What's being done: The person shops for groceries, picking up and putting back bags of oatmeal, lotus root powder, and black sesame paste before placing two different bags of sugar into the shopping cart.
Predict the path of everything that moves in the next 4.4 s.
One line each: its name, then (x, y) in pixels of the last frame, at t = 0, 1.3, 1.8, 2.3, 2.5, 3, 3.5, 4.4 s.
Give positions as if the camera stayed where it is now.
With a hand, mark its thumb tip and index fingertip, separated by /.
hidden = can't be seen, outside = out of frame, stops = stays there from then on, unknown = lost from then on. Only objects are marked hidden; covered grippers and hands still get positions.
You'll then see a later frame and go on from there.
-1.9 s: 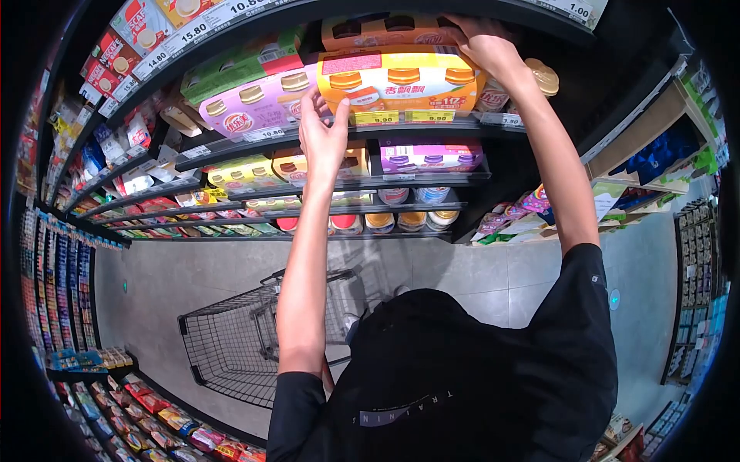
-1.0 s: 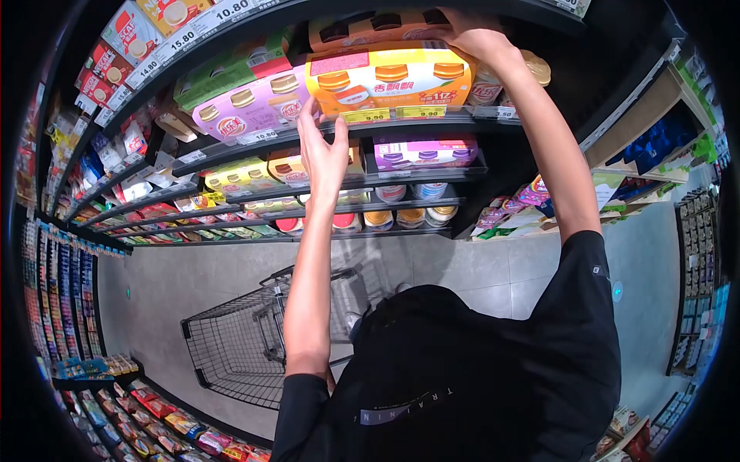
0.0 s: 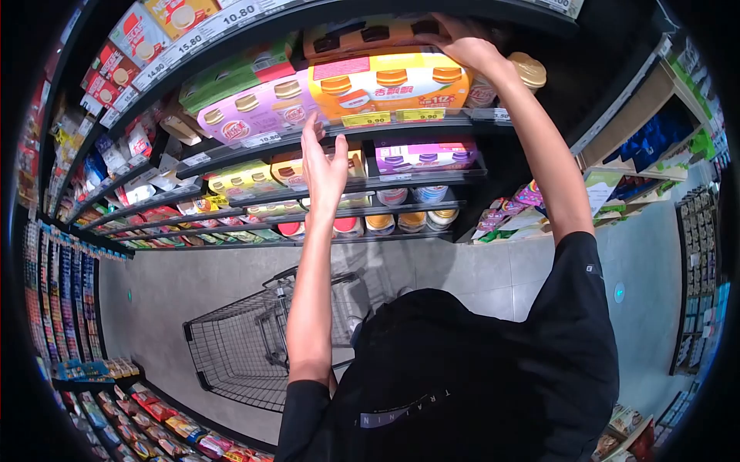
black wire shopping cart: (261, 342) (261, 342) (248, 345) (193, 351) (178, 351) (152, 341) (139, 322) (127, 304)
left hand: (341, 138)/(313, 114) (328, 184)/(311, 154) (323, 338)/(306, 334) (255, 350)/(242, 338) (232, 353)/(224, 345) (192, 345)/(187, 342) (171, 328)/(168, 330) (155, 310)/(152, 315)
right hand: (421, 39)/(420, 15) (423, 168)/(420, 145) (299, 326)/(293, 318) (230, 335)/(232, 328) (209, 338)/(212, 332) (175, 331)/(179, 325) (155, 278)/(149, 269) (155, 173)/(161, 160)

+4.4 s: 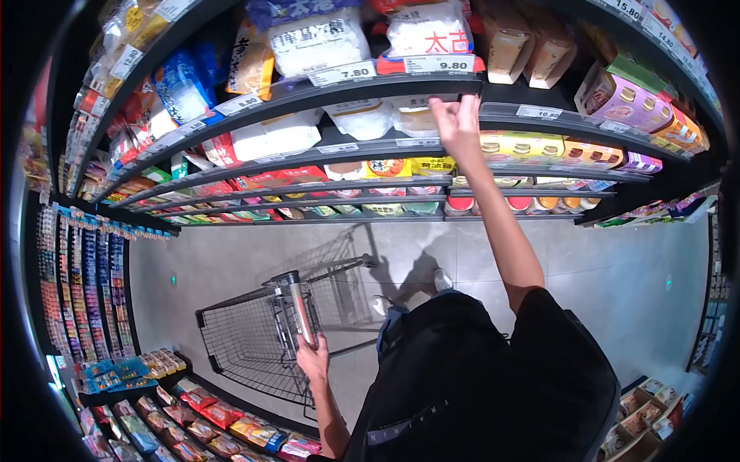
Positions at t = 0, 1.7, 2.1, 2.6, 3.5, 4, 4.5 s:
black wire shopping cart: (261, 337) (304, 327) stops
white bag of yellow rock sugar: (421, 117) (352, 234) (315, 288) (402, 269) (432, 248) (452, 236) (460, 226)
left hand: (320, 334)/(309, 342) (333, 310)/(303, 283) (331, 290)/(324, 258) (377, 323)/(382, 280) (410, 303)/(415, 261) (430, 292)/(432, 247) (438, 290)/(439, 245)
right hand: (435, 102)/(452, 85) (396, 246)/(393, 232) (334, 310)/(339, 301) (442, 302)/(457, 272) (431, 293)/(443, 265) (460, 266)/(466, 242) (469, 258)/(473, 232)

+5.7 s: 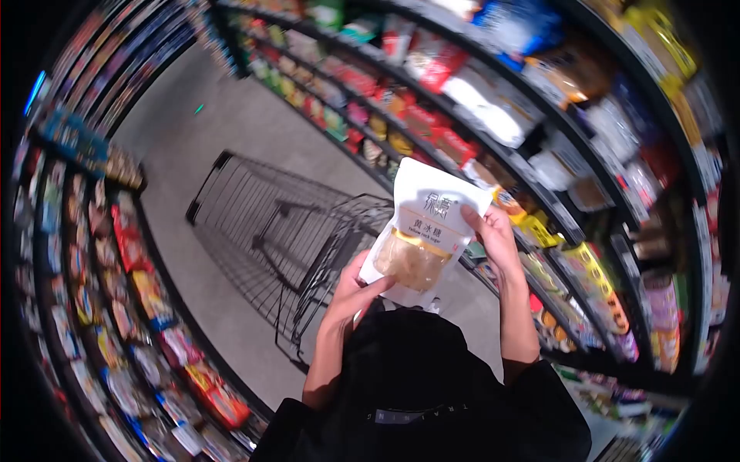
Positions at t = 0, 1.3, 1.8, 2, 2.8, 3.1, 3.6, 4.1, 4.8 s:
black wire shopping cart: (283, 254) (235, 229) (253, 195) (255, 182) (248, 145) (237, 143) (225, 141) (220, 133) (215, 139)
white bag of yellow rock sugar: (423, 233) (328, 225) (253, 147) stops
red and white spouted sugar pouch: (430, 60) (430, 60) (430, 60) (430, 60) (430, 60) (430, 60) (430, 60) (438, 71) (459, 75)
left hand: (393, 281)/(387, 252) (307, 301)/(295, 290) (287, 269)/(274, 258) (275, 252)/(263, 243) (266, 176)/(249, 164) (295, 160)/(287, 139) (274, 147)/(270, 144) (261, 132)/(265, 131) (252, 127)/(257, 127)
right hand: (466, 208)/(456, 210) (323, 216)/(324, 213) (323, 222)/(320, 217) (313, 209)/(315, 206) (290, 149)/(289, 147) (373, 119)/(370, 117) (436, 86)/(444, 81) (458, 74)/(463, 78) (480, 84)/(477, 82)

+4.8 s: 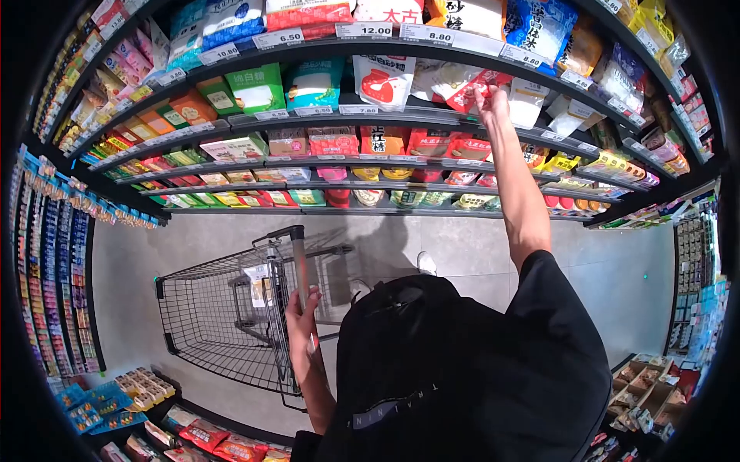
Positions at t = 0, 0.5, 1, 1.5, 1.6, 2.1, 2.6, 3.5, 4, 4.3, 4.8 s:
black wire shopping cart: (235, 318) (235, 314) (235, 314) (235, 314) (235, 314) (235, 314) (235, 314) (235, 314) (235, 314) (235, 314) (225, 304)
red and white spouted sugar pouch: (468, 88) (477, 87) (457, 184) (426, 229) (409, 234) (307, 259) (242, 328) (256, 319) (232, 324) (247, 320) (247, 320)
left hand: (313, 295)/(312, 288) (300, 282)/(285, 267) (448, 199)/(445, 172) (410, 244)/(399, 208) (392, 253)/(382, 214) (304, 289)/(291, 261) (239, 352)/(241, 352) (269, 326)/(271, 328) (234, 311)/(234, 311) (231, 258)/(223, 249) (285, 248)/(277, 234)
right hand: (490, 86)/(484, 84) (500, 59)/(501, 66) (486, 180)/(481, 190) (477, 198)/(471, 192) (467, 185)/(449, 183) (287, 237)/(293, 233) (221, 309)/(224, 310) (247, 318)/(246, 314) (225, 325)/(222, 320) (247, 262)/(238, 252) (294, 282)/(286, 258)

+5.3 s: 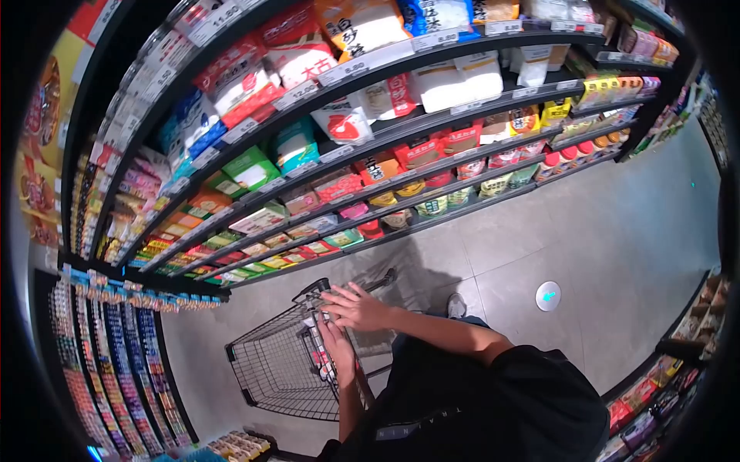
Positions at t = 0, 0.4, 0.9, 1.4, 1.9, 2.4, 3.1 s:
black wire shopping cart: (291, 360) (290, 364) (272, 366) (251, 373) stops
green sugar bag: (251, 169) (251, 169) (251, 169) (251, 169) (250, 171) (261, 166) (266, 175)
left hand: (329, 324)/(322, 312) (324, 324)/(321, 315) (289, 337)/(285, 331) (255, 341)/(254, 334) (238, 344)/(238, 337) (237, 344)/(243, 340) (238, 341)/(247, 343)
right hand: (339, 324)/(325, 308) (333, 328)/(319, 309) (291, 338)/(280, 322) (258, 330)/(246, 322) (249, 167)/(261, 157) (268, 153)/(268, 141) (266, 159)/(270, 158)

